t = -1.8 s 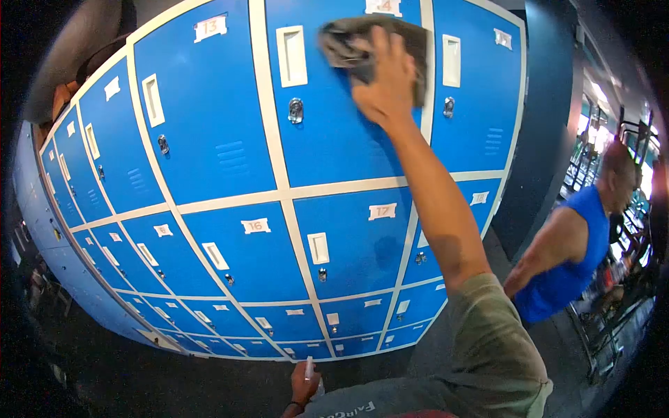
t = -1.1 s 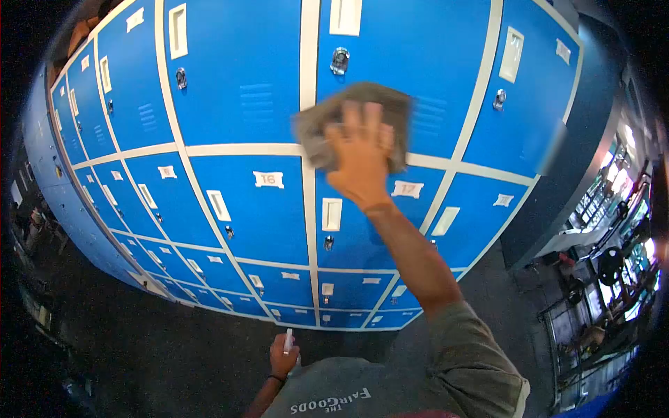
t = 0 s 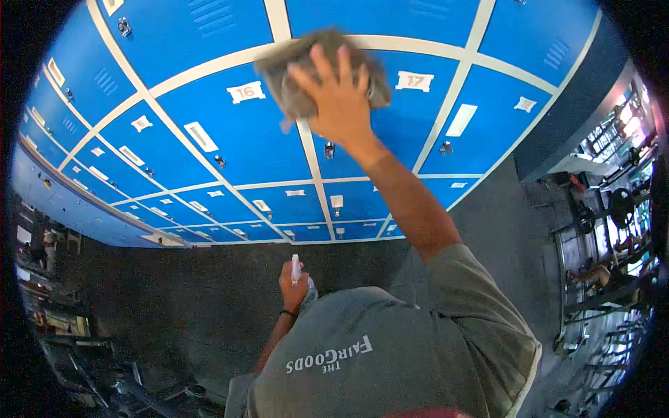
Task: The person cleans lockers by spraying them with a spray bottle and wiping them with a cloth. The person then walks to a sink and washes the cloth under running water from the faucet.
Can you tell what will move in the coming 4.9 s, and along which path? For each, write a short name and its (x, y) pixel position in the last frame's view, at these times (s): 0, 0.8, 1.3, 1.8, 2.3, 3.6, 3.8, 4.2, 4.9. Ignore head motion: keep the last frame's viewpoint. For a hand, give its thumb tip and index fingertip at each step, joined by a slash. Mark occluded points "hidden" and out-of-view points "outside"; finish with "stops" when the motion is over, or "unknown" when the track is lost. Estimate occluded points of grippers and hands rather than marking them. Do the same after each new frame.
gray cleaning cloth: (322, 75) (392, 123) (391, 141) (362, 177) (351, 192) (344, 226) (349, 232) (353, 239) (392, 275)
clear spray bottle: (301, 280) (324, 307) (338, 298) (337, 267) (337, 275) (320, 286) (321, 290) (320, 295) (336, 287)
left hand: (304, 273)/(300, 266) (325, 300)/(320, 294) (337, 290)/(333, 285) (337, 261)/(335, 256) (336, 269)/(336, 265) (319, 282)/(314, 278) (318, 286)/(312, 282) (316, 293)/(310, 290) (337, 281)/(333, 275)
right hand: (312, 100)/(304, 64) (367, 151)/(370, 120) (368, 167)/(370, 145) (352, 185)/(349, 176) (341, 202)/(339, 195) (341, 237)/(338, 228) (350, 241)/(347, 235) (354, 247)/(351, 242) (398, 268)/(398, 262)

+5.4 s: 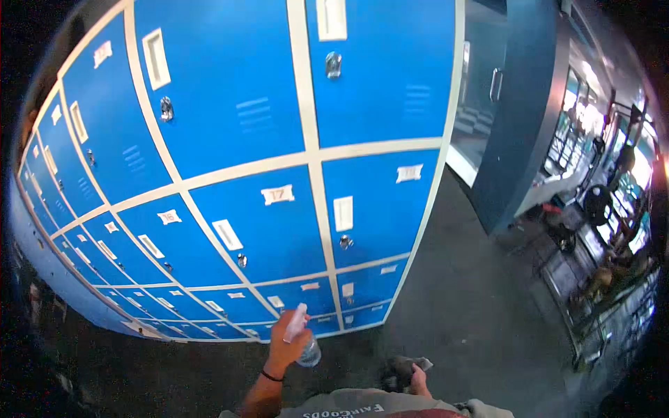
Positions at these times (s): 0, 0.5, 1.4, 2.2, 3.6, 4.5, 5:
gray cleaning cloth: (403, 372) (438, 249) (445, 308) (467, 318) (479, 214) outside outside
clear spray bottle: (303, 338) (394, 108) (365, 236) (368, 314) (368, 370) (334, 376) (327, 379)
left hand: (308, 328)/(304, 313) (401, 45)/(391, 30) (368, 207)/(362, 200) (368, 299)/(363, 296) (367, 351)/(363, 349) (319, 363)/(320, 363) (319, 367)/(314, 367)
right hand: (412, 363)/(408, 363) (458, 250)/(444, 245) (457, 297)/(449, 294) (481, 311)/(474, 311) (483, 242)/(477, 231) outside outside

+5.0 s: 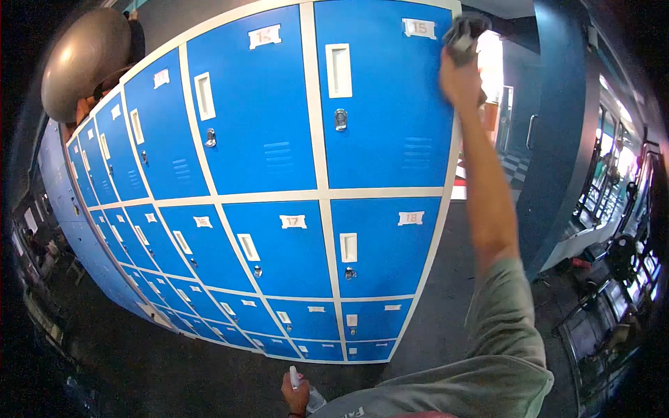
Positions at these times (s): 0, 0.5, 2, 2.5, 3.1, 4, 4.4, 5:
gray cleaning cloth: (466, 42) (414, 98) (359, 192) (322, 222) (382, 274) (350, 311) (356, 304) (377, 325)
clear spray bottle: (306, 392) (332, 379) (331, 378) (323, 383) (308, 388) (350, 383) (341, 391) (345, 395)
left hand: (303, 379)/(298, 378) (332, 372)/(330, 368) (335, 376)/(332, 371) (326, 383)/(323, 377) (312, 385)/(311, 379) (351, 380)/(349, 375) (341, 388)/(340, 384) (344, 393)/(343, 389)
right hand: (441, 50)/(471, 43) (402, 114)/(405, 80) (366, 219)/(346, 191) (331, 243)/(316, 216) (377, 285)/(387, 266) (356, 319)/(345, 310) (352, 312)/(351, 303) (372, 333)/(374, 322)

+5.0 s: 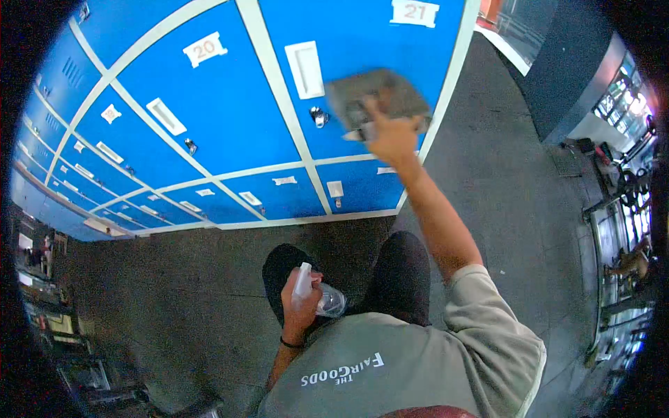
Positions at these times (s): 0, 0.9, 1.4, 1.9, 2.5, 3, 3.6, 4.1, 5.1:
gray cleaning cloth: (376, 102) (340, 187) (349, 210) (481, 243) (622, 112) (568, 21) outside outside outside
clear spray bottle: (319, 294) (299, 304) (313, 298) (389, 218) hidden outside outside outside outside
left hand: (316, 288)/(314, 277) (296, 300)/(293, 287) (309, 293)/(307, 281) (413, 202)/(411, 175) unknown
right hand: (368, 126)/(368, 92) (335, 202)/(337, 179) (366, 196)/(352, 192) (497, 233)/(481, 227) (620, 101)/(607, 96) (562, 11)/(548, 8) outside outside outside

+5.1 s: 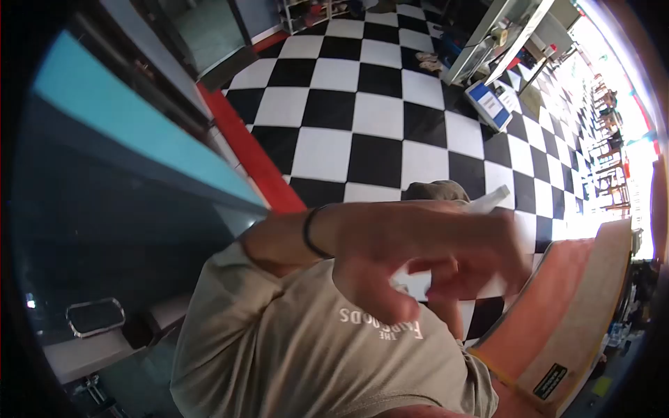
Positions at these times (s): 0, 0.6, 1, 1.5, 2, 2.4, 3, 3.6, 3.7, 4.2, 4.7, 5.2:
gray cleaning cloth: (437, 192) (470, 46) outside outside outside outside outside outside outside outside outside outside
clear spray bottle: (476, 207) (459, 33) outside outside outside outside outside outside outside outside stops
left hand: (417, 308)/(491, 273) (471, 24)/(468, 13) outside outside outside outside outside outside outside outside outside outside
right hand: (471, 233)/(454, 208) (473, 48)/(455, 44) outside outside outside outside outside outside outside outside outside outside

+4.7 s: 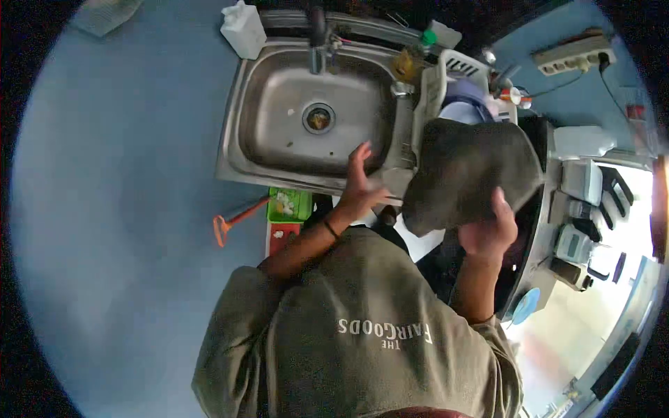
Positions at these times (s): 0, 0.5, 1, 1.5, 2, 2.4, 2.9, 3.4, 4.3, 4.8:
gray cleaning cloth: (470, 172) (306, 123) (299, 111) (326, 121) (305, 120) (298, 117) (295, 127) (325, 135) (314, 134) (275, 106)
left hand: (388, 180)/(378, 144) (301, 116)/(307, 117) (303, 104)/(307, 105) (314, 121)/(316, 106) (303, 132)/(309, 127) (282, 123)/(273, 105) (294, 123)/(284, 106) (320, 128)/(322, 108) (309, 100)/(319, 92) (243, 68)/(239, 65)
right hand: (498, 193)/(485, 162) (350, 59)/(355, 66) (333, 56)/(324, 66) (321, 106)/(319, 95) (303, 87)/(311, 86) (313, 99)/(322, 99) (311, 98)/(322, 97) (336, 103)/(345, 107) (312, 119)/(320, 106) (312, 138)/(317, 128)

